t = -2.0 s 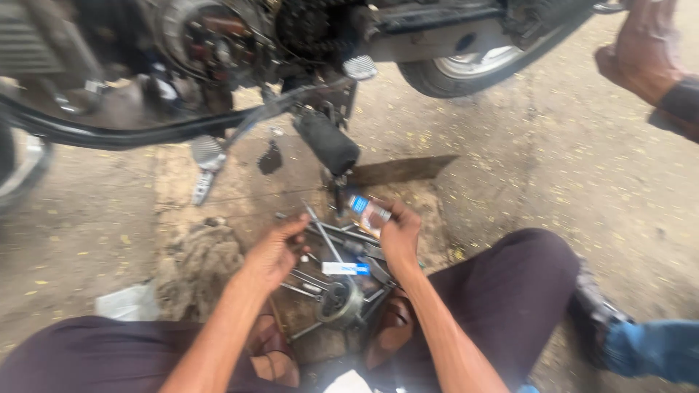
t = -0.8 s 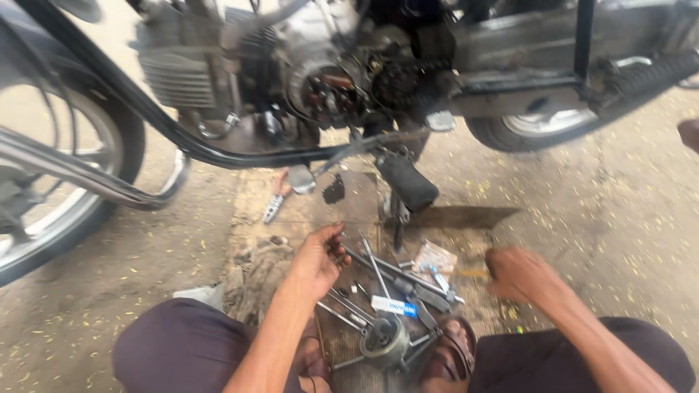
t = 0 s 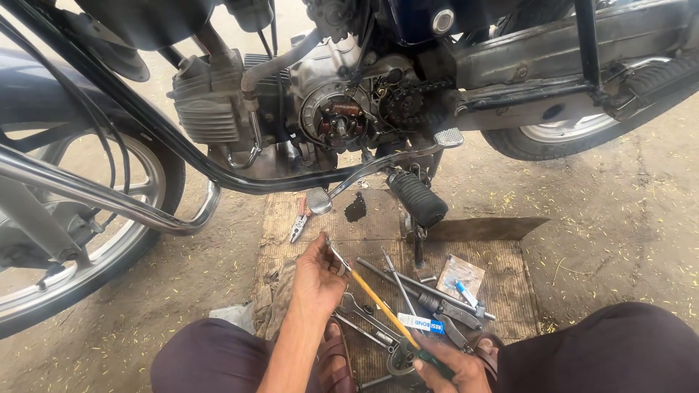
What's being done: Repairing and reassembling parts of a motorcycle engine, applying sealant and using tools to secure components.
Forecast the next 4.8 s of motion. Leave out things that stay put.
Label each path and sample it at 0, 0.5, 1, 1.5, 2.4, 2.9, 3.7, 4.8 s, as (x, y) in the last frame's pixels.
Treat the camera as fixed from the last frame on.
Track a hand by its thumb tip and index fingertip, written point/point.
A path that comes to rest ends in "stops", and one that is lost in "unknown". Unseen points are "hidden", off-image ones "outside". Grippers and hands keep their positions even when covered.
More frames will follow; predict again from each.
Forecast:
yellow screwdriver with green handle: (391, 317) (387, 314) (397, 310) (400, 315) (402, 305) (401, 283) (387, 180) (391, 163)
small metal screw: (329, 242) (330, 238) (338, 240) (341, 240) (338, 225) (343, 188) (343, 91) hidden
left hand: (321, 237)/(327, 240) (321, 236)/(328, 240) (331, 236)/(334, 241) (333, 234)/(338, 238) (327, 223)/(331, 227) (333, 186)/(339, 197) (342, 84)/(335, 92) (323, 128)/(329, 153)
right hand: (420, 365)/(415, 333) (419, 365)/(412, 342) (435, 364)/(428, 341) (431, 367)/(425, 349) (436, 363)/(435, 339) (423, 343)/(425, 311) (407, 235)/(404, 206) (414, 197)/(420, 177)

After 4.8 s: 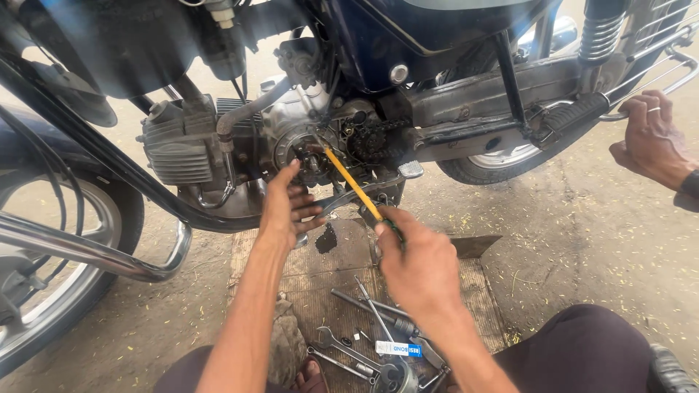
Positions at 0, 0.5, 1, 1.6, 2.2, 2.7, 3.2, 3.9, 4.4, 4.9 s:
yellow screwdriver with green handle: (362, 195) (361, 199) (369, 195) (357, 196) (373, 199) (368, 202) (475, 383) (333, 366) stops
dirty beige rag: (284, 341) (284, 341) (284, 341) (284, 341) (284, 341) (284, 341) (284, 341) (265, 341) (260, 345) (255, 347)
left hand: (295, 167)/(300, 189) (298, 156)/(326, 171) (299, 154)/(323, 167) (302, 154)/(318, 171) (304, 156)/(320, 170) (299, 155)/(313, 167) (277, 212)/(291, 231) (267, 338)/(270, 332) (268, 335)/(267, 338) (337, 356)/(337, 345)
right hand: (385, 224)/(388, 206) (377, 224)/(369, 241) (390, 216)/(383, 217) (372, 230)/(387, 207) (394, 233)/(399, 215) (395, 223)/(373, 222) outside (333, 388)/outside (368, 356)/(366, 351) (428, 317)/(434, 306)

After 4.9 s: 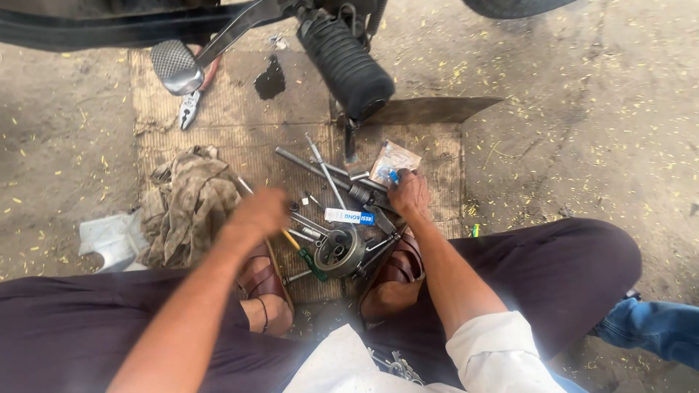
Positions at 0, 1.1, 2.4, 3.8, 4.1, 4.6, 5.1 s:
small blue and silver sealant tube: (394, 177) (413, 165) (403, 161) (383, 240) (384, 241) (379, 234) (369, 236)
round metal flywheel rotor: (340, 251) (340, 251) (340, 251) (339, 265) (337, 266) (340, 252) (341, 252)
large open-ended wrench: (309, 224) (309, 224) (272, 238) (233, 196) (232, 191) (239, 190) (239, 190)
left hand: (281, 220)/(283, 209) (313, 227)/(314, 227) (315, 238)/(312, 236) (263, 191)/(263, 193) (253, 182)/(255, 184) (336, 257)/(331, 247) (337, 260)/(336, 249)
right hand: (390, 185)/(399, 174) (416, 165)/(421, 166) (410, 160)/(413, 158) (372, 257)/(384, 245) (372, 258)/(379, 248) (363, 244)/(400, 235) (355, 248)/(370, 253)

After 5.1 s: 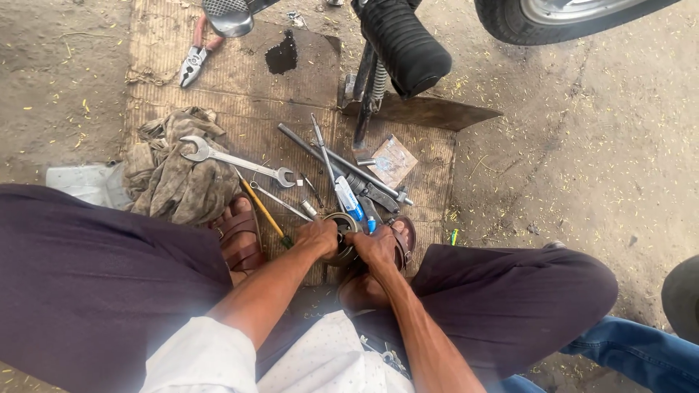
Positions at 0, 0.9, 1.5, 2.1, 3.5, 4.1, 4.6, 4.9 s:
small blue and silver sealant tube: (371, 226) (364, 224) (381, 214) (393, 204) (363, 186) stops
left hand: (326, 250)/(326, 240) (325, 243)/(308, 246) (333, 206)/(326, 216) (321, 184)/(312, 151) (334, 166)/(339, 171) (343, 171)/(345, 178) stops
right hand: (349, 239)/(362, 246) (339, 238)/(356, 238) (356, 219)/(369, 223) (363, 196)/(366, 190) (356, 191)/(366, 179) stops

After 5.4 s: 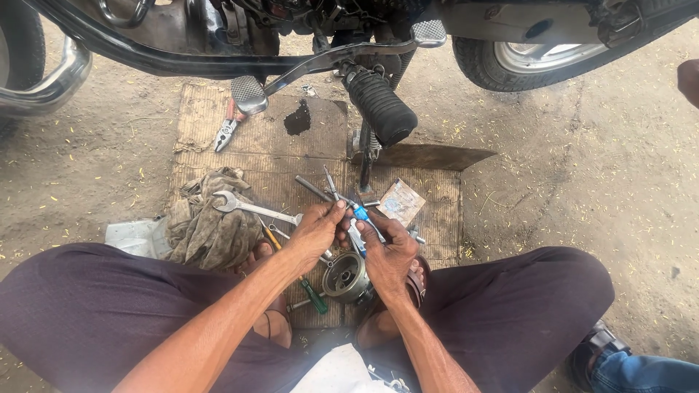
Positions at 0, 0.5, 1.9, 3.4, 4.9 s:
small blue and silver sealant tube: (366, 219) (366, 219) (361, 192) (357, 196) (401, 183)
small metal screw: (348, 207) (348, 206) (349, 191) (342, 197) (320, 188)
left hand: (343, 202)/(351, 220) (342, 202)/(350, 217) (343, 189)/(352, 198) (342, 201)/(339, 219) (323, 189)/(321, 199)
right hand: (360, 224)/(367, 215) (360, 225)/(367, 215) (365, 204)/(369, 188) (373, 200)/(370, 187) (420, 188)/(423, 179)

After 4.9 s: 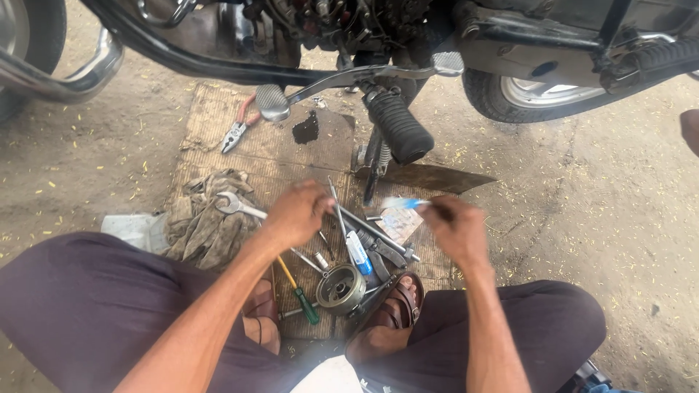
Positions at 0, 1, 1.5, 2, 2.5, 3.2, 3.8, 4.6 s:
yellow screwdriver with green handle: (286, 271) (294, 274) (371, 275) (375, 274) (375, 271) (378, 271) (372, 272) (391, 219)
small blue and silver sealant tube: (407, 204) (399, 229) stops
small metal screw: (332, 203) (308, 190) (302, 177) (302, 179) (301, 179) (302, 179) (303, 166) (323, 79)
left hand: (335, 205)/(331, 214) (300, 189)/(308, 185) (296, 177)/(303, 173) (295, 178)/(301, 174) (293, 181)/(296, 176) (296, 179)/(301, 178) (301, 164)/(309, 163) (321, 78)/(330, 80)
right hand: (427, 210)/(430, 202) (310, 306)/(316, 291) (382, 319)/(387, 294) (381, 318)/(387, 288) (385, 317)/(391, 287) (386, 317)/(392, 288) (380, 316)/(372, 290) (379, 262)/(377, 233)

